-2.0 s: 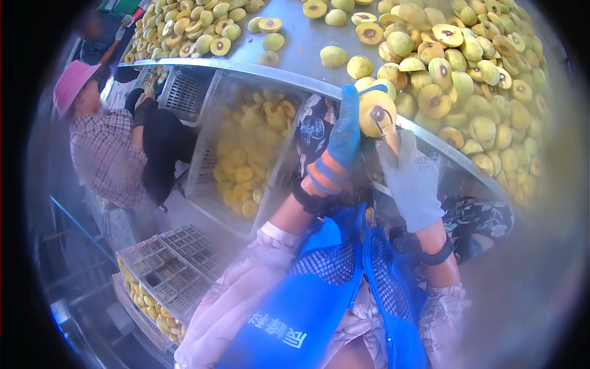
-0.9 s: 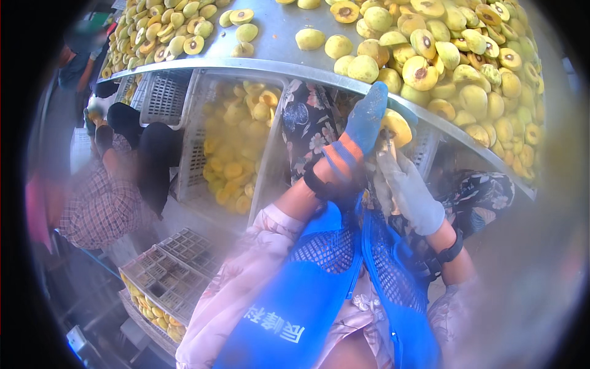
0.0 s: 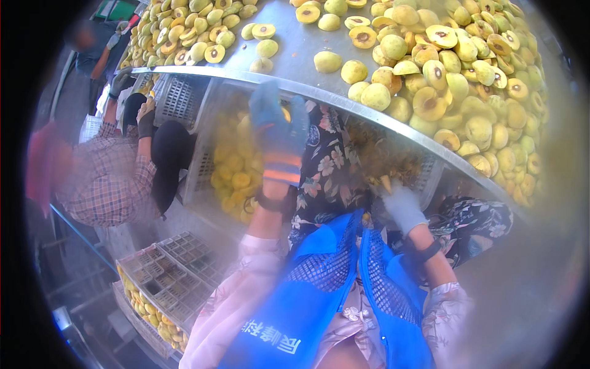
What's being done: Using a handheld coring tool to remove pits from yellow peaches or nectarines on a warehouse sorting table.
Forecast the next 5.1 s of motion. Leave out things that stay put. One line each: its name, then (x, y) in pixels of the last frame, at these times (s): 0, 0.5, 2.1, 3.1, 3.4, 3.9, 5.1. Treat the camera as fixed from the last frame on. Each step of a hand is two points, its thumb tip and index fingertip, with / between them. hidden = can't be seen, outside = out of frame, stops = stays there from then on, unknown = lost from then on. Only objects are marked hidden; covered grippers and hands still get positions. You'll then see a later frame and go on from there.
wooden-handled coring tool: (386, 184) (403, 136) (373, 174) (385, 174) (377, 133) (375, 146) (380, 171)
yellow peach half: (375, 97) (369, 101) (378, 154) hidden hidden hidden hidden
yellow peach half: (354, 72) (354, 72) (354, 72) (352, 68) (348, 95) (367, 125) hidden
left hand: (300, 97)/(288, 89) (365, 105)/(371, 86) (369, 112)/(392, 126) (356, 82)/(350, 68) (343, 93)/(358, 78) (348, 101)/(371, 105) (331, 53)/(339, 50)
right hand: (379, 189)/(389, 180) (380, 153)/(394, 136) (367, 184)/(364, 193) (377, 191)/(386, 178) (368, 148)/(381, 135) (366, 156)/(369, 158) (371, 184)/(381, 167)

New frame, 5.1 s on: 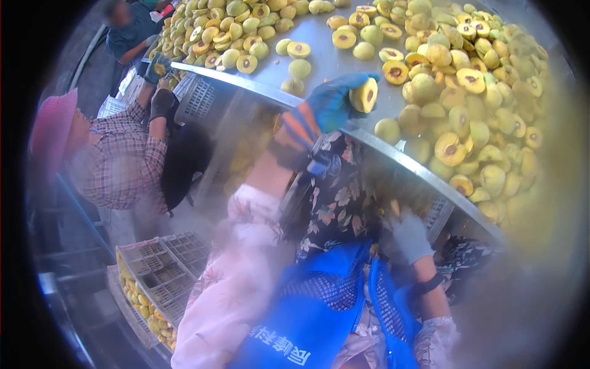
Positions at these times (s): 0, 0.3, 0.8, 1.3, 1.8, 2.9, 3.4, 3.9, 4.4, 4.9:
wooden-handled coring tool: (395, 208) (387, 162) (397, 161) (395, 172) (417, 195) (397, 216) (399, 221) (399, 207) (398, 177) (404, 198)
yellow-green peach half: (364, 95) (374, 135) (378, 147) (384, 162) hidden (407, 202) (307, 139) hidden hidden hidden
yellow-green peach half: (388, 131) (388, 131) (388, 131) (388, 131) (388, 131) (388, 131) (388, 131) (387, 121) (398, 157) (416, 182)
left hand: (369, 88)/(377, 85) (364, 118)/(388, 114) (381, 134)/(389, 127) (384, 144)/(400, 142) (411, 165)/(413, 146) (402, 167)/(415, 184) (323, 131)/(310, 122) (391, 131)/(391, 112) (397, 143)/(406, 134) (413, 166)/(421, 154)
right hand: (385, 219)/(397, 204) (379, 178)/(390, 170) (390, 178)/(400, 178) (387, 185)/(401, 182) (399, 208)/(412, 193) (389, 230)/(385, 238) (390, 226)/(399, 213) (391, 217)/(401, 205) (387, 189)/(397, 185) (394, 218)/(388, 217)

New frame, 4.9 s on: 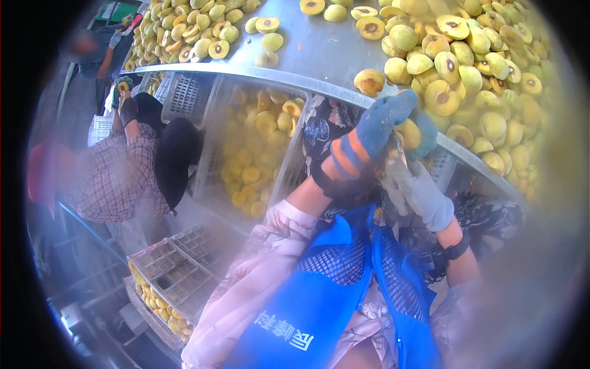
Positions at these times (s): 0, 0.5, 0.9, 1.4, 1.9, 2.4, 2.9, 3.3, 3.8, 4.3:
wooden-handled coring tool: (396, 154) (404, 177) (381, 184) (382, 90) (387, 115) (389, 159) (389, 176) (392, 189) (409, 116) (410, 126)
yellow-green peach half: (407, 135) (291, 102) hidden hidden hidden hidden hidden hidden hidden hidden
golden peach half: (371, 28) (371, 28) (367, 24) (355, 57) (376, 89) (411, 143) hidden hidden hidden hidden
yellow peach half: (364, 13) (364, 13) (364, 13) (364, 13) (364, 13) (364, 13) (364, 13) (369, 18) (384, 83) (395, 104)
left hand: (401, 119)/(409, 106) (302, 97)/(301, 89) (363, 36)/(357, 31) (370, 58)/(362, 49) (376, 83)/(375, 80) (413, 123)/(423, 117) (298, 53)/(290, 41) (372, 16)/(366, 10) (377, 65)/(390, 59) (386, 88)/(397, 77)
right hand: (389, 177)/(383, 176) (395, 181)/(400, 175) (378, 188)/(384, 180) (377, 118)/(385, 104) (376, 130)/(389, 110) (387, 157)/(388, 177) (392, 187)/(401, 179) (385, 191)/(389, 192) (394, 136)/(410, 121) (394, 139)/(407, 128)

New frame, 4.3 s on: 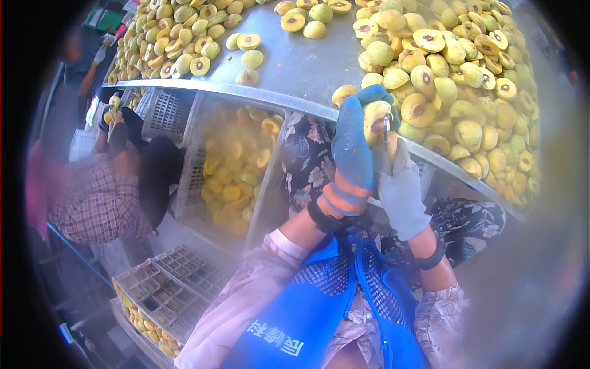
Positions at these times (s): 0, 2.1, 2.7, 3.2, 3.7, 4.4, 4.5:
wooden-handled coring tool: (390, 141) hidden (402, 34) (426, 53) (368, 135) (381, 163) (380, 164)
yellow peach half: hidden hidden hidden (306, 18) (344, 112) (386, 131) (387, 133)
left hand: (369, 106)/(379, 95) (417, 3)/outside (379, 19)/(368, 13) (309, 11)/(306, 10) (329, 100)/(348, 88) (374, 115)/(371, 111) (376, 116)/(375, 114)
right hand: (375, 154)/(387, 143) (450, 39)/(451, 28) (398, 41)/(402, 33) (420, 66)/(428, 49) (361, 150)/(373, 141) (368, 169)/(363, 166) (367, 169)/(364, 169)

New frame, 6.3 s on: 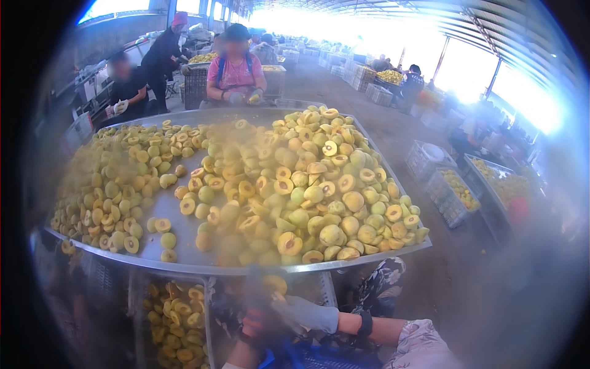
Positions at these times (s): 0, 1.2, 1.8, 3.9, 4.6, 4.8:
wooden-handled coring tool: hidden hidden (282, 300) (296, 311) (245, 272) (250, 274)
yellow peach half: (274, 286) (286, 280) (276, 281) hidden hidden hidden
yellow peach half: hidden hidden hidden (215, 218) (223, 262) (234, 262)
left hand: (269, 283)/(262, 272) (280, 272)/(275, 257) (255, 262)/(270, 261) (216, 224)/(210, 210) (202, 257)/(223, 247) (218, 262)/(227, 249)
right hand: (273, 307)/(270, 313) (287, 310)/(282, 317) (274, 308)/(278, 308) (297, 319)/(299, 313) (242, 283)/(251, 274) (245, 283)/(250, 279)

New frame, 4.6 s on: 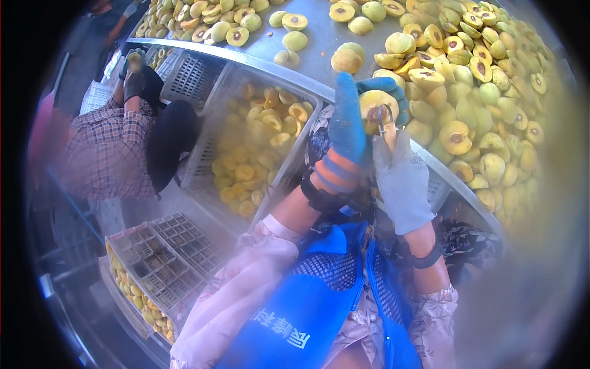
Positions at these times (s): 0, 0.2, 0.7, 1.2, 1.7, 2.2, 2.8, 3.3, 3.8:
wooden-handled coring tool: (389, 134) (395, 143) (398, 179) (413, 164) (429, 149) (445, 133) (404, 137) (399, 167) (385, 190)
yellow peach half: (378, 110) (391, 118) (416, 150) hidden hidden hidden hidden hidden hidden
yellow-green peach half: (360, 26) (360, 26) (360, 26) (360, 26) (366, 12) (378, 33) (389, 113) (418, 142) hidden
left hand: (349, 85)/(388, 88) (369, 104)/(392, 94) (412, 132)/(423, 118) (263, 116)/(258, 106) (370, 22)/(361, 13) (383, 24)/(383, 22) (381, 94)/(400, 91) (416, 118)/(428, 131) (352, 66)/(338, 46)
right hand: (377, 146)/(393, 140) (382, 152)/(388, 147) (389, 186)/(384, 197) (548, 202)/(527, 176) (549, 177)/(536, 153) (442, 145)/(441, 138) (394, 154)/(405, 141) (389, 180)/(387, 190) (378, 202)/(391, 194)

